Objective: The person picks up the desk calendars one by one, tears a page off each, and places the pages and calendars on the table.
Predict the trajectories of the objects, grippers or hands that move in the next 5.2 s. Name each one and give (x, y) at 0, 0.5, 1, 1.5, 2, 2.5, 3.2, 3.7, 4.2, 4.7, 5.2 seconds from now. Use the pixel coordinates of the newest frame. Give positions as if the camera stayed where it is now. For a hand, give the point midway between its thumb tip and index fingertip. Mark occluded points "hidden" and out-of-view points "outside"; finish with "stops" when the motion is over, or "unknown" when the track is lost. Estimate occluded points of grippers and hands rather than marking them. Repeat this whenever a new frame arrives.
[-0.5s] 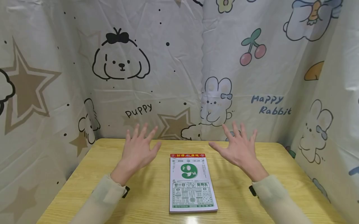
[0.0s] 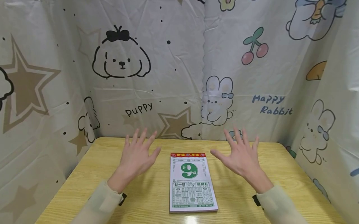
left hand: (159, 139) (153, 147) (154, 155) (161, 166) (167, 171) (171, 175) stops
right hand: (218, 139) (219, 146) (220, 157) (209, 176) (199, 189) (191, 194) (190, 198) (190, 198) (191, 197) (195, 193) (200, 189)

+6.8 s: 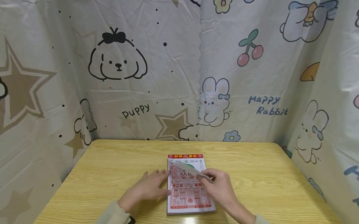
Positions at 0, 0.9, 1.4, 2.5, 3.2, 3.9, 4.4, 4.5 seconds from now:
calendar page with green number 9: (191, 170) (191, 163) (194, 160) (199, 165) stops
right hand: (197, 175) (201, 168) (204, 166) (210, 164) stops

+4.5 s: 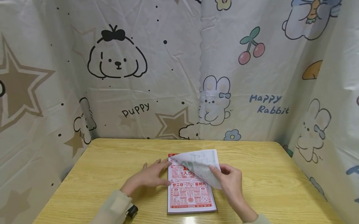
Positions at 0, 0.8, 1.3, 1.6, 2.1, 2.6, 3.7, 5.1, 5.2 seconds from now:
calendar page with green number 9: (200, 164) (201, 164) (202, 168) (203, 169) (203, 168) (201, 162) (203, 166) (205, 170) (205, 170)
right hand: (210, 165) (211, 164) (213, 165) (214, 165) (215, 166) (214, 158) (216, 160) (219, 163) (219, 163)

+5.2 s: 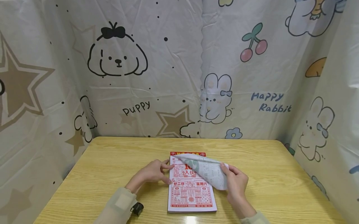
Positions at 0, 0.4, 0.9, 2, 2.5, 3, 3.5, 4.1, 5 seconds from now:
calendar page with green number 9: (206, 168) (206, 163) (206, 160) (206, 164) (211, 157) (211, 156) (211, 155) (214, 154) (214, 153)
right hand: (220, 162) (219, 160) (217, 154) (220, 159) (228, 160) (230, 158) (229, 157) (232, 157) (234, 156)

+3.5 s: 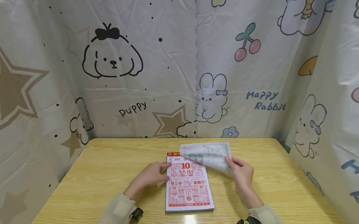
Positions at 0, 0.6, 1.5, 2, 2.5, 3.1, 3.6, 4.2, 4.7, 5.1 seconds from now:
calendar page with green number 9: (208, 154) (211, 153) (210, 152) (215, 156) (215, 156) (217, 155) (218, 155) (221, 148) (222, 148) (224, 147)
right hand: (226, 156) (229, 155) (230, 155) (233, 153) (235, 151) (235, 151) (237, 152) (242, 152) (243, 151) (245, 151)

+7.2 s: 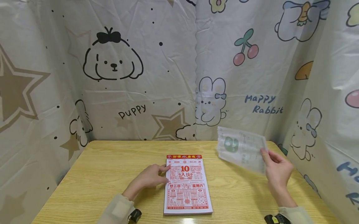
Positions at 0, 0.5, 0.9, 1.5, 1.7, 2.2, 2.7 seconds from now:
calendar page with green number 9: (241, 149) (231, 159) (230, 166) (227, 169) (226, 170) (226, 174) (227, 175)
right hand: (259, 149) (244, 162) (239, 173) (231, 182) (230, 185) (227, 193) (230, 181)

